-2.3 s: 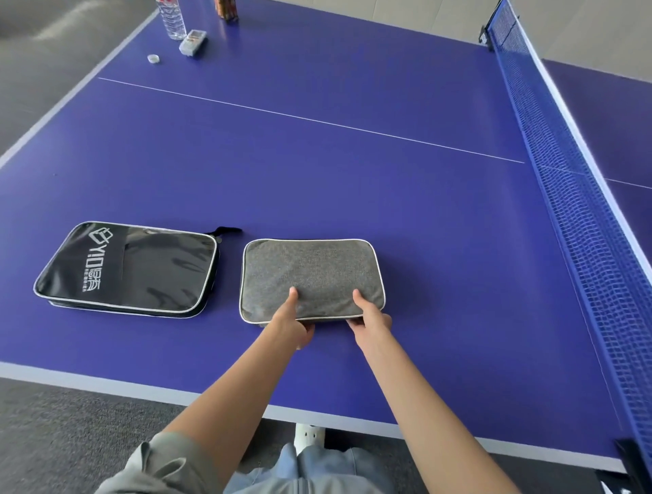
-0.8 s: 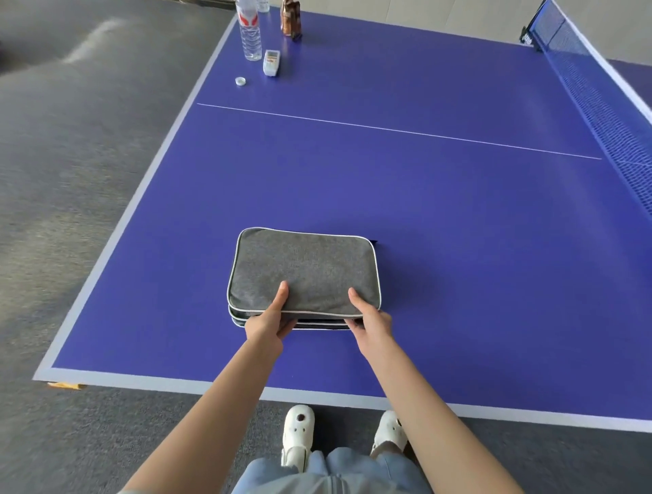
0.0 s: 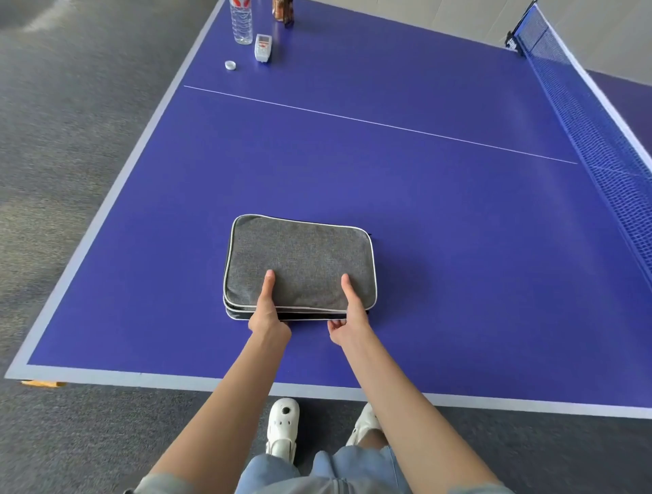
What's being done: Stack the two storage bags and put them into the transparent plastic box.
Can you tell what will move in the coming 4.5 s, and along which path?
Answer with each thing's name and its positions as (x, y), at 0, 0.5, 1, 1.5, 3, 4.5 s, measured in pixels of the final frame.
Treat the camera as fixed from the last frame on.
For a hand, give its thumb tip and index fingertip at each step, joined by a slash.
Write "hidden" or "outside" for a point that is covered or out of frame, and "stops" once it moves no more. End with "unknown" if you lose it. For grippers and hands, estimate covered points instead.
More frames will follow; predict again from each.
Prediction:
gray fabric racket bag: (300, 264) (311, 251) (555, 322) outside outside outside
black glossy racket bag: (300, 316) (306, 301) (515, 371) outside outside outside
left hand: (277, 267)/(271, 296) (288, 255)/(277, 277) (518, 316)/(477, 318) outside outside outside
right hand: (341, 271)/(338, 300) (349, 263)/(348, 278) (597, 364)/(574, 368) outside outside outside

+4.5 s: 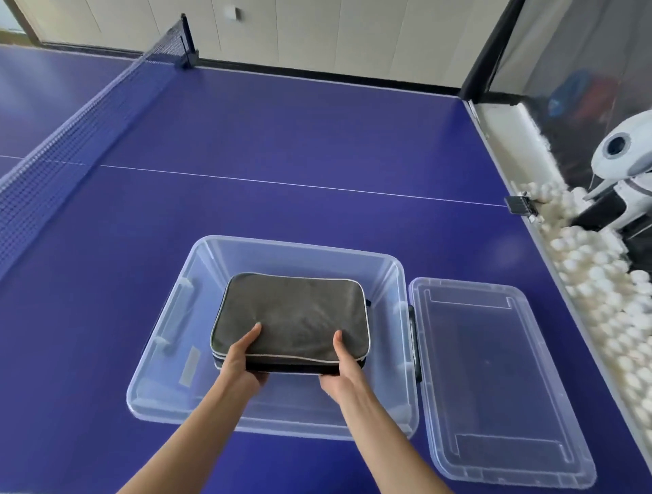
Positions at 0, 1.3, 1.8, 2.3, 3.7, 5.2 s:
transparent plastic box lid: (494, 375) (494, 375) (494, 375) (494, 375) (488, 372) (502, 276)
left hand: (269, 324)/(266, 332) (270, 366)/(287, 297) (301, 351)/(295, 297) (298, 309)/(299, 289) (446, 378)/(442, 352) (474, 274)/(419, 258)
right hand: (332, 326)/(329, 336) (320, 367)/(322, 301) (295, 351)/(309, 302) (319, 323)/(322, 296) (545, 384)/(539, 360) (560, 254)/(570, 244)

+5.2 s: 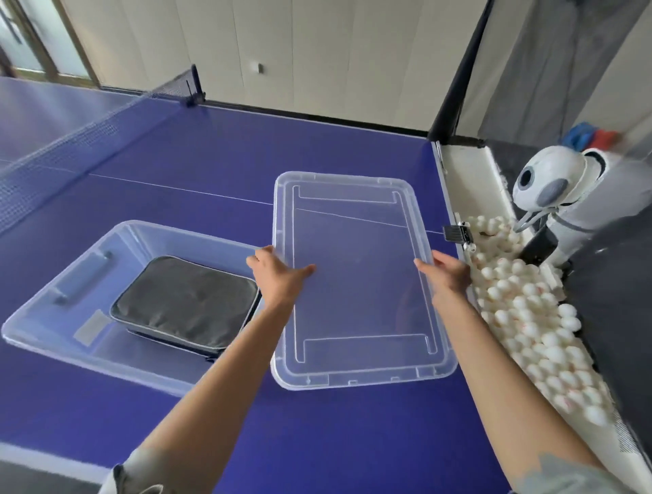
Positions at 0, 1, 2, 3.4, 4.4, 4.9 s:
transparent plastic box lid: (357, 275) (172, 305) (177, 306) (142, 300) (142, 295) (149, 296)
left hand: (316, 265)/(273, 249) (110, 327)/(69, 362) (127, 334)/(59, 348) (107, 257)/(108, 229) (90, 254)/(74, 266) (91, 255)/(82, 263)
right hand: (415, 260)/(434, 254) (191, 239)/(194, 226) (209, 236)/(204, 226) (153, 269)/(185, 250) (147, 267)/(186, 250) (153, 268)/(187, 251)

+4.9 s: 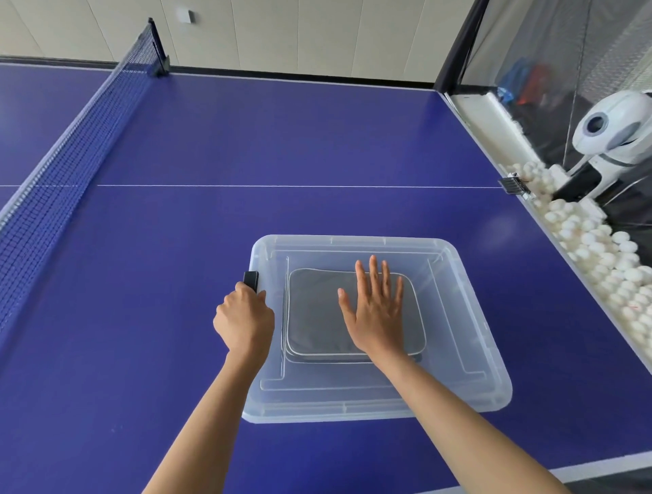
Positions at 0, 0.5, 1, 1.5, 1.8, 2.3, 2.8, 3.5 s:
left hand: (255, 292)/(245, 303) (268, 303)/(235, 278) (391, 292)/(384, 261) (394, 292)/(386, 259) (394, 292)/(386, 259) (394, 292)/(385, 260) (395, 291)/(385, 259) (359, 304)/(340, 268)
right hand: (342, 289)/(362, 261) (342, 290)/(359, 259) (459, 290)/(475, 270) (456, 290)/(466, 288) (460, 293)/(466, 298) (461, 291)/(470, 287) (470, 298)/(477, 284) (381, 302)/(391, 268)

